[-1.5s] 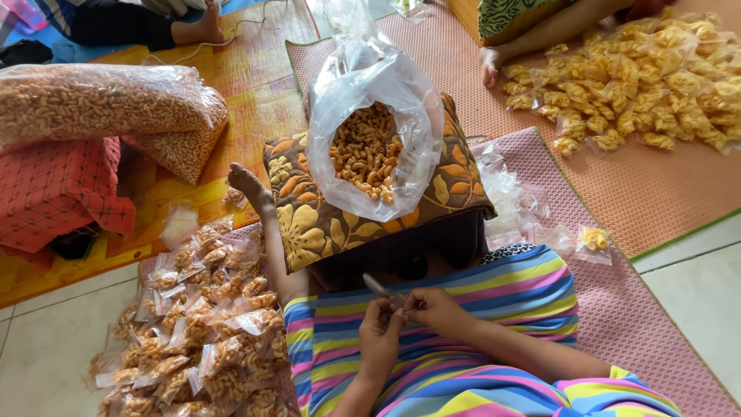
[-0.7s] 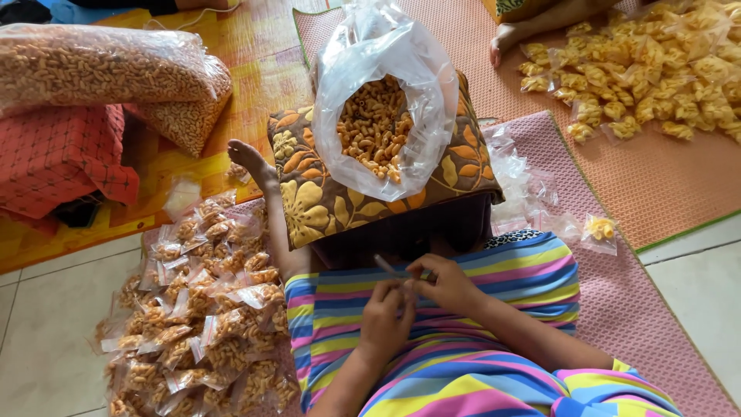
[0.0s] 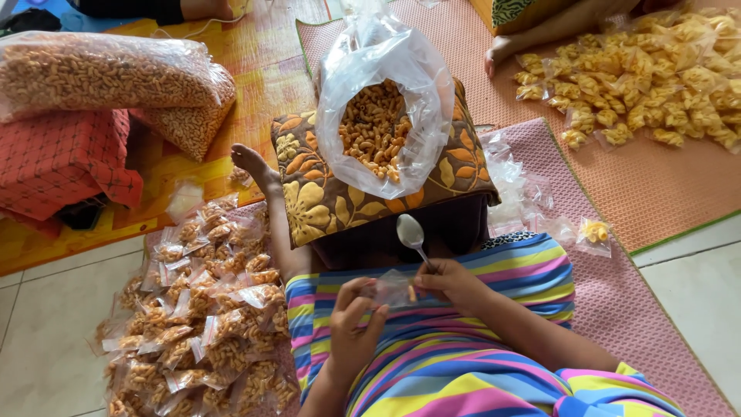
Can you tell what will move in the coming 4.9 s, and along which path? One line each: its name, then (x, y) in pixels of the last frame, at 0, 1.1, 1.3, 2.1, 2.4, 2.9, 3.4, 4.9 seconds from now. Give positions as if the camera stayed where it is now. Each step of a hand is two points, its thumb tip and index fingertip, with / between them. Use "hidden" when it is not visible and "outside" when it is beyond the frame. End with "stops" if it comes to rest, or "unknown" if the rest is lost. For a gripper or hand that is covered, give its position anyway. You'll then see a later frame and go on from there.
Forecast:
metal spoon: (419, 248) (378, 129) (371, 107) hidden hidden (385, 144) (393, 140) (419, 178)
small clear zip bag: (394, 291) (383, 321) (387, 324) (370, 313) (346, 270) (350, 219) (350, 213) (360, 227)
left hand: (388, 310)/(378, 312) (389, 337)/(381, 301) (393, 336)/(387, 302) (383, 324)/(368, 284) (369, 280)/(338, 242) (379, 221)/(337, 186) (377, 218)/(334, 186) (387, 232)/(345, 190)
right hand: (420, 281)/(421, 281) (384, 126)/(388, 122) (387, 122)/(394, 119) (394, 150)/(401, 144) (391, 157)/(399, 153) (403, 156)/(407, 152) (415, 148)/(418, 146) (441, 167)/(447, 170)

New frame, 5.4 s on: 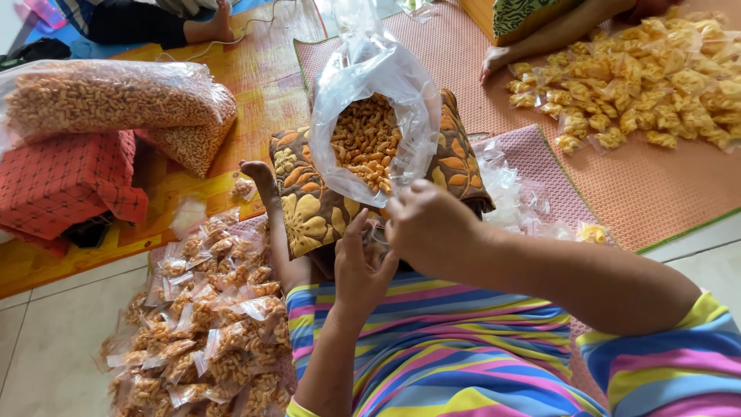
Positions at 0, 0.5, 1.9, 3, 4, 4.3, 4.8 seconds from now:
metal spoon: (384, 227) (402, 143) (395, 173) (398, 218) (388, 173) (386, 162) (405, 162)
small clear zip bag: (375, 244) (360, 243) (355, 241) (370, 250) (341, 251) (348, 249) (356, 238)
left hand: (396, 254)/(363, 209) (378, 245)/(343, 212) (381, 243)/(337, 213) (390, 259)/(344, 214) (363, 254)/(313, 224) (371, 254)/(322, 223) (381, 240)/(331, 207)
right hand: (412, 230)/(411, 227) (421, 134)/(427, 141) (414, 174)/(414, 180) (419, 205)/(423, 209) (391, 165)/(391, 163) (403, 164)/(402, 164) (427, 158)/(429, 159)

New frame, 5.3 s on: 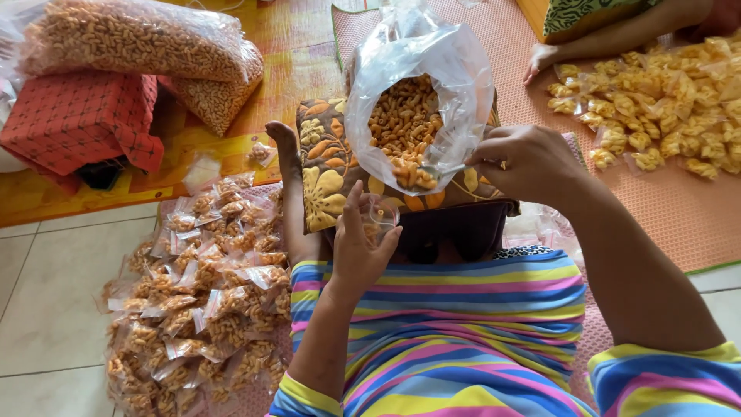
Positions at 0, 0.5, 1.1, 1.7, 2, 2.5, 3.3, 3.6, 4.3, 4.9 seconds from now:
metal spoon: (452, 168) (419, 220) (415, 234) (419, 233) (419, 233) (406, 220) (414, 149) (415, 136) (413, 146) (428, 151)
small clear zip bag: (380, 220) (406, 238) (401, 249) (396, 242) (396, 242) (385, 238) (364, 238) (374, 242) (376, 234) (371, 217)
left hand: (400, 231)/(358, 182) (421, 248)/(391, 196) (416, 263)/(417, 242) (416, 262)/(407, 224) (413, 261)/(405, 223) (409, 258)/(406, 238) (384, 250)/(376, 223) (385, 255)/(378, 219) (390, 245)/(371, 208) (403, 226)/(369, 195)
right hand: (478, 167)/(474, 165) (440, 209)/(447, 210) (426, 211)/(444, 226) (434, 214)/(456, 234) (433, 213)/(456, 233) (420, 206)/(440, 218) (439, 155)/(441, 152) (435, 142)/(441, 143) (435, 151)/(437, 151) (451, 153)/(455, 154)

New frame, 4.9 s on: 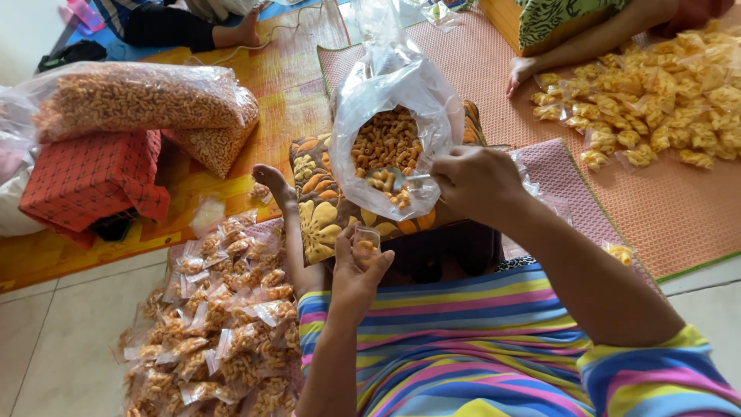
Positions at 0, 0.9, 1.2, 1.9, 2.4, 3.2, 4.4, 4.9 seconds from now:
metal spoon: (416, 177) (400, 240) (407, 248) (408, 292) (411, 299) (422, 281) (428, 282) (435, 294)
small clear zip bag: (366, 247) (390, 266) (384, 274) (404, 298) (408, 304) (403, 294) (396, 296) (397, 305)
left hand: (397, 253)/(363, 225) (408, 285)/(395, 260) (404, 293)/(389, 266) (414, 306)/(412, 287) (410, 303)/(409, 297) (416, 310)/(410, 283) (376, 296)/(375, 291) (375, 298)/(376, 299)
right hand: (438, 177)/(442, 177) (426, 232)/(429, 237) (440, 238)/(437, 244) (421, 299)/(421, 295) (425, 305)/(424, 297) (424, 288)/(421, 285) (417, 286)/(413, 283) (414, 292)/(418, 291)

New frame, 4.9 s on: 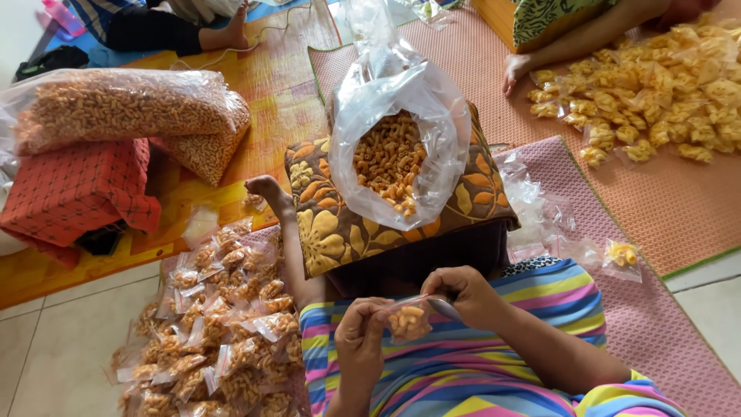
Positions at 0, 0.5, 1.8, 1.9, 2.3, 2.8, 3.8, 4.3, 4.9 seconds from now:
metal spoon: (447, 305) (460, 327) (467, 343) (462, 348) (465, 368) (447, 359) (509, 183) (502, 191) (553, 213)
small clear zip bag: (408, 319) (417, 332) (437, 345) (440, 345) (441, 356) (423, 354) hidden hidden hidden
left hand: (385, 314)/(386, 314) (395, 324)/(396, 327) (429, 337)/(422, 321) (431, 333)/(426, 328) (430, 343)/(428, 339) (407, 352)/(403, 350) (363, 338)/(348, 326) (350, 323)/(345, 313) (393, 313)/(386, 298)
right hand: (425, 304)/(429, 303) (429, 319)/(436, 316) (436, 325)/(445, 322) (434, 332)/(443, 327) (432, 346)/(442, 336) (427, 339)/(435, 333) (507, 189)/(517, 200) (504, 199)/(508, 202) (523, 234)/(522, 241)

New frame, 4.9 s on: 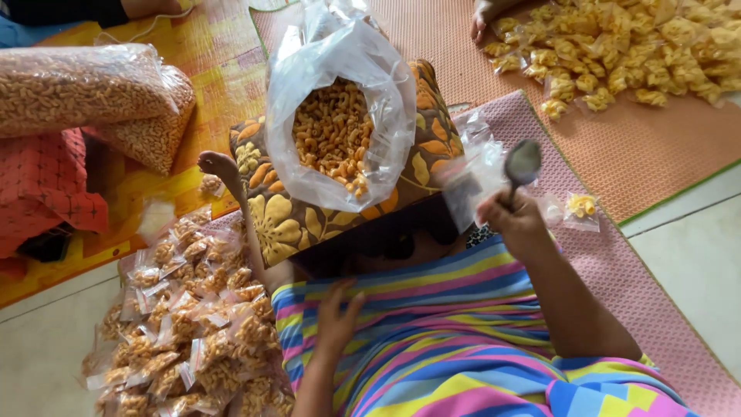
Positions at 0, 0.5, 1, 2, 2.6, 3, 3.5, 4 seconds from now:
metal spoon: (515, 183) (450, 259) (462, 256) (405, 281) (400, 297) (401, 295) (423, 304) (448, 248)
small clear zip bag: (468, 195) (416, 292) (413, 312) (418, 301) (423, 306) (383, 292) (395, 297) (399, 305)
left hand: (361, 298)/(355, 283) (420, 329)/(412, 253) (441, 329)/(395, 275) (438, 328)/(427, 293) (424, 318)/(417, 318) (376, 299)/(380, 307) (373, 308)/(375, 322) (380, 328)/(373, 304)
right hand: (486, 207)/(486, 214) (429, 299)/(429, 301) (429, 293)/(425, 272) (432, 295)/(424, 287) (430, 294)/(432, 288) (408, 321)/(408, 285) (423, 282)/(410, 277) (423, 284)/(415, 259)

